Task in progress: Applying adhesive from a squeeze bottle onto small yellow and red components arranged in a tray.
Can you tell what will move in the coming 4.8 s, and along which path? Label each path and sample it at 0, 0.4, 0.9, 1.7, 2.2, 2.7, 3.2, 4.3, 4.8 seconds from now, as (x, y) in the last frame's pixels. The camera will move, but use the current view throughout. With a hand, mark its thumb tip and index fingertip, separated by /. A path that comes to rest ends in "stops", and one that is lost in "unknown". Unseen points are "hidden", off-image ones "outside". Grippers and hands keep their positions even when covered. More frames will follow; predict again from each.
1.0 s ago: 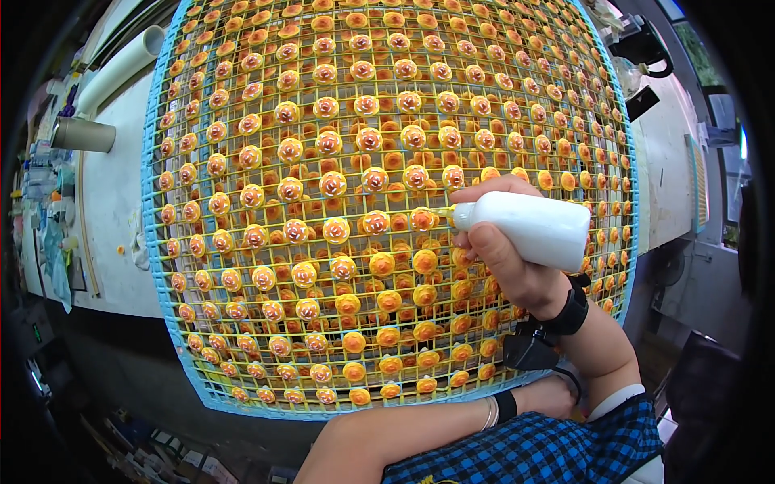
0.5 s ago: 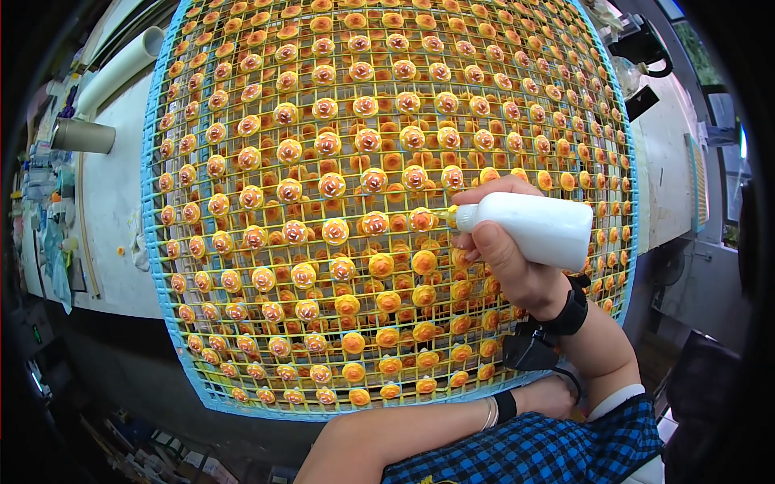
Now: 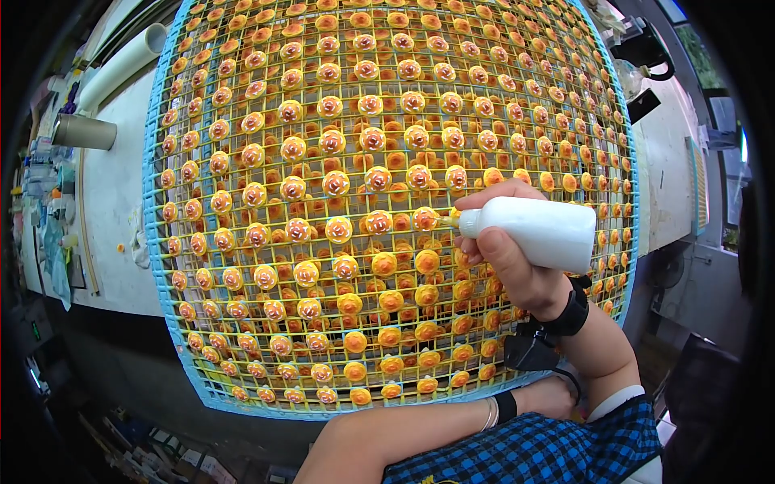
white squeeze bottle: (535, 231) (540, 233) (537, 231) (542, 228) (542, 227) (538, 236) (534, 235) (496, 288) (491, 280)
left hand: (567, 414)/(564, 408) (567, 414)/(565, 407) (568, 413)/(565, 408) (567, 413)/(565, 407) (568, 414)/(565, 408) (568, 414)/(566, 408) (569, 414)/(567, 407) (566, 434)/(565, 428) (562, 435)/(563, 428)
right hand: (477, 239)/(474, 217) (481, 237)/(479, 221) (480, 237)/(477, 223) (486, 230)/(483, 220) (483, 230)/(483, 219) (477, 244)/(477, 225) (473, 245)/(474, 225) (433, 297)/(434, 265) (429, 290)/(431, 256)

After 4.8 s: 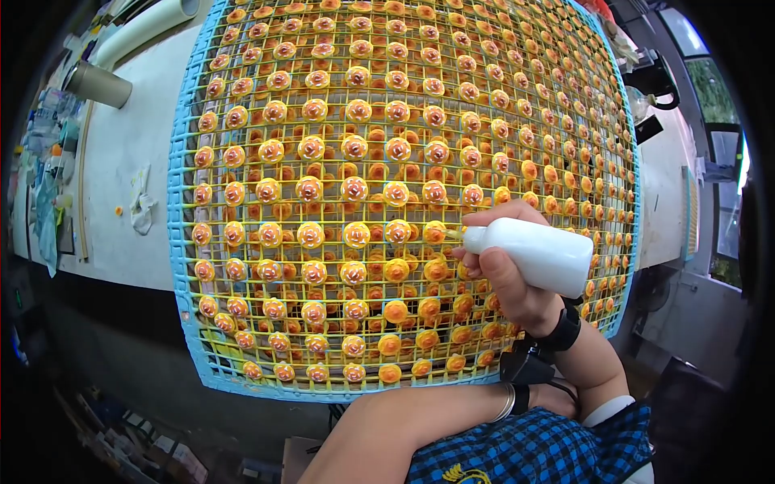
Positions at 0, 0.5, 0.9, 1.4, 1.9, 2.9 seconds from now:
right hand: (479, 258)/(478, 229) (476, 262)/(478, 231) (475, 264)/(476, 235) (473, 265)/(477, 237) (484, 268)/(485, 243) (490, 260)/(488, 241)

